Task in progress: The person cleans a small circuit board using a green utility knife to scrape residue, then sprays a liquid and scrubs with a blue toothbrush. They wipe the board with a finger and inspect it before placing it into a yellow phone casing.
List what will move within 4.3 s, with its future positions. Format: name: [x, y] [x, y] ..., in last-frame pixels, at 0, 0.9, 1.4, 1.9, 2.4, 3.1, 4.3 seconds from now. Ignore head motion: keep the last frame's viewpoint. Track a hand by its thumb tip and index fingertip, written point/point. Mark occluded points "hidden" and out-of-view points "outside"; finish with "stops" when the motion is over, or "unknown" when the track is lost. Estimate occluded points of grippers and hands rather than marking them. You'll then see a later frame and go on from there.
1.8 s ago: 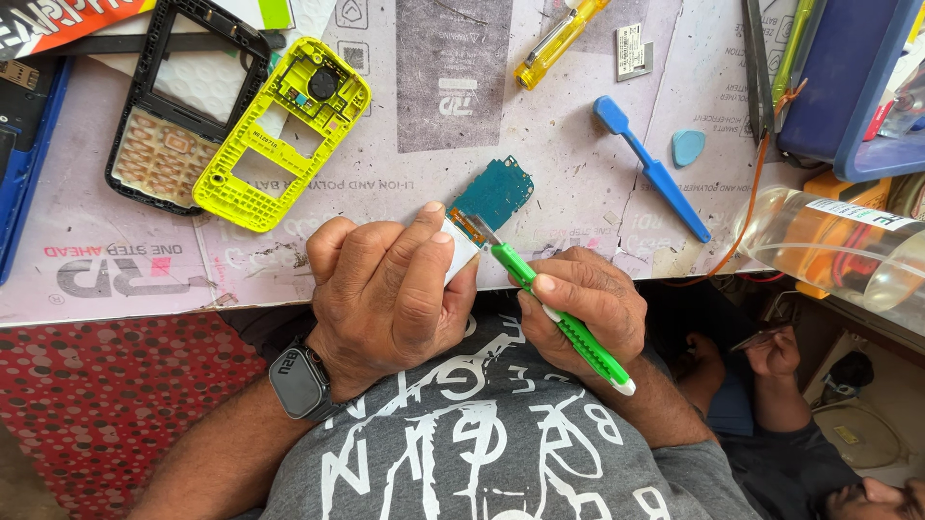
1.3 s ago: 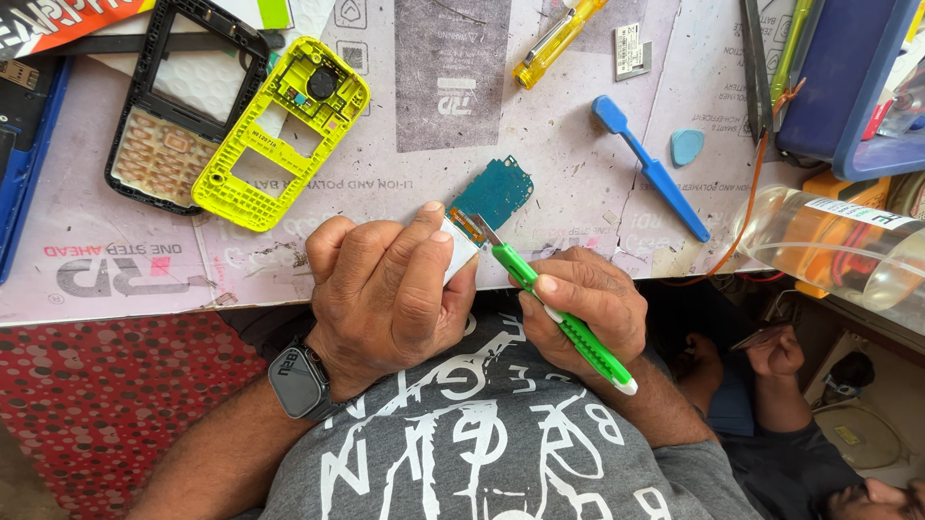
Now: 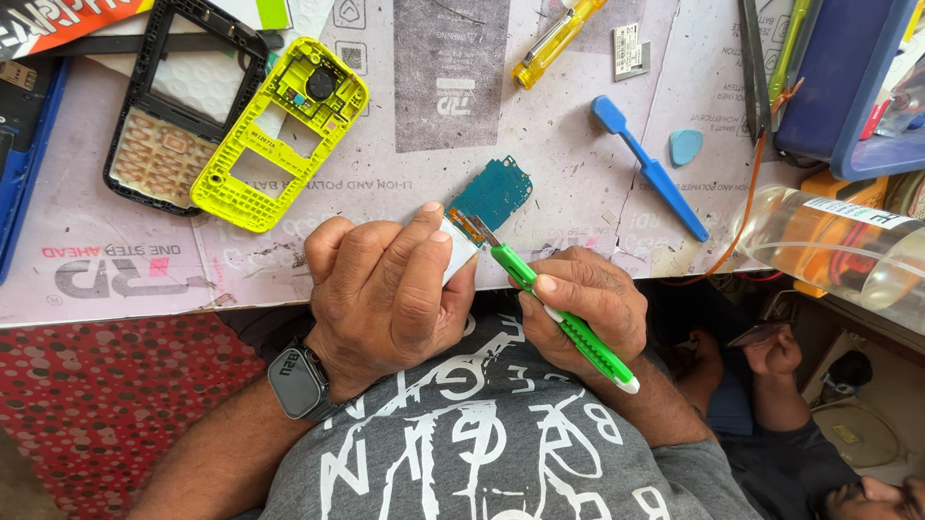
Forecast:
teal circuit board with white display: [473, 212] [475, 211] [475, 213] [474, 213] [476, 213] [475, 211] [522, 226]
green utility knife: [559, 309] [559, 307] [552, 308] [551, 306] [557, 307] [555, 301] outside
left hand: [465, 245]/[443, 240] [471, 243]/[443, 238] [469, 244]/[445, 238] [473, 245]/[444, 238] [470, 242]/[445, 238] [471, 242]/[445, 237] [509, 247]/[498, 228]
right hand: [522, 295]/[543, 279] [519, 290]/[543, 277] [518, 288]/[539, 277] [518, 282]/[540, 274] [516, 287]/[540, 275] [521, 281]/[545, 268] [802, 298]/[851, 307]

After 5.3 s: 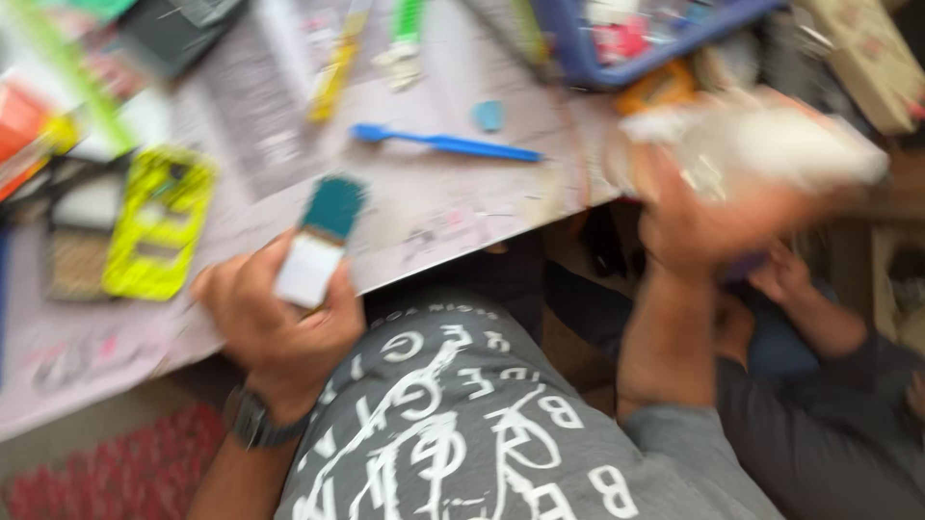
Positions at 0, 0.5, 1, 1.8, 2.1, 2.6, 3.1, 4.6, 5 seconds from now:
teal circuit board with white display: [322, 238] [312, 259] [309, 255] [306, 266] [309, 266] [312, 265] [326, 260] [321, 271] [323, 268]
clear spray bottle: [737, 147] [496, 327] [437, 281] [403, 281] [405, 282] [401, 288] [410, 290] [626, 159] [626, 159]
blue toothbrush: [445, 143] [445, 143] [445, 143] [445, 143] [445, 143] [445, 143] [445, 143] [443, 168] [422, 282]
left hand: [340, 257]/[283, 240] [327, 280]/[258, 262] [321, 284]/[259, 275] [321, 286]/[265, 293] [320, 286]/[269, 290] [322, 287]/[270, 288] [337, 287]/[284, 282] [326, 298]/[282, 275] [332, 295]/[283, 270]
right hand: [628, 177]/[745, 84] [548, 308]/[426, 214] [419, 328]/[369, 247] [381, 332]/[324, 246] [382, 327]/[330, 247] [382, 329]/[329, 251] [390, 328]/[352, 250] [467, 190]/[473, 176] [453, 304]/[421, 280]

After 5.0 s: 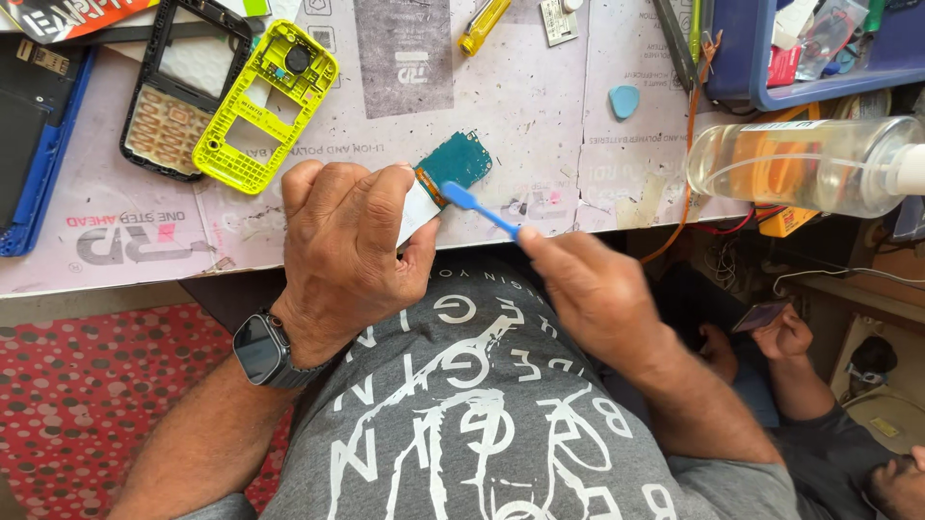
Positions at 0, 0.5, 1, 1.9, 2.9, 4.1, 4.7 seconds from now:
blue toothbrush: [513, 231] [484, 217] [502, 237] [504, 242] [477, 221] [489, 220] [480, 216]
left hand: [429, 216]/[410, 169] [422, 208]/[409, 169] [425, 207]/[403, 165] [427, 212]/[408, 168] [427, 207]/[406, 168] [430, 216]/[412, 196] [430, 209]/[416, 192]
right hand: [537, 262]/[523, 227] [513, 261]/[500, 222] [517, 268]/[498, 222] [515, 270]/[503, 227] [504, 264]/[491, 223] [520, 265]/[499, 224] [516, 267]/[499, 224]

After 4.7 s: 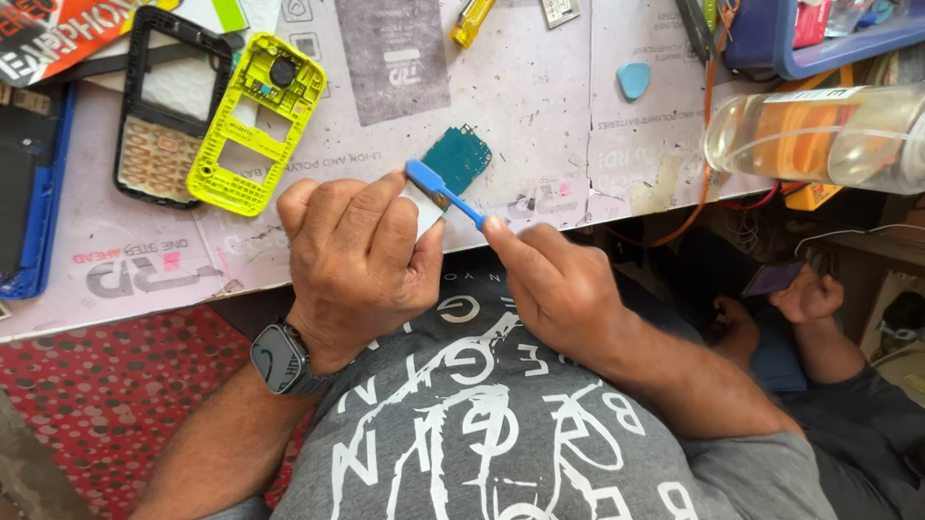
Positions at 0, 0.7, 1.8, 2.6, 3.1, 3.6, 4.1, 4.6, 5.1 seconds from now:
teal circuit board with white display: [442, 173] [441, 177] [443, 176] [444, 174] [441, 174] [438, 169] [435, 171] [429, 178] [424, 180]
blue toothbrush: [480, 221] [497, 204] [507, 238] [552, 173] [556, 152] [561, 141] [562, 137] [573, 130] [573, 130]
right hand: [521, 268]/[500, 228] [522, 250]/[509, 210] [535, 267]/[522, 230] [573, 209]/[576, 178] [570, 176]/[583, 151] [572, 164]/[585, 135] [572, 158]/[584, 131] [626, 48]/outside unknown

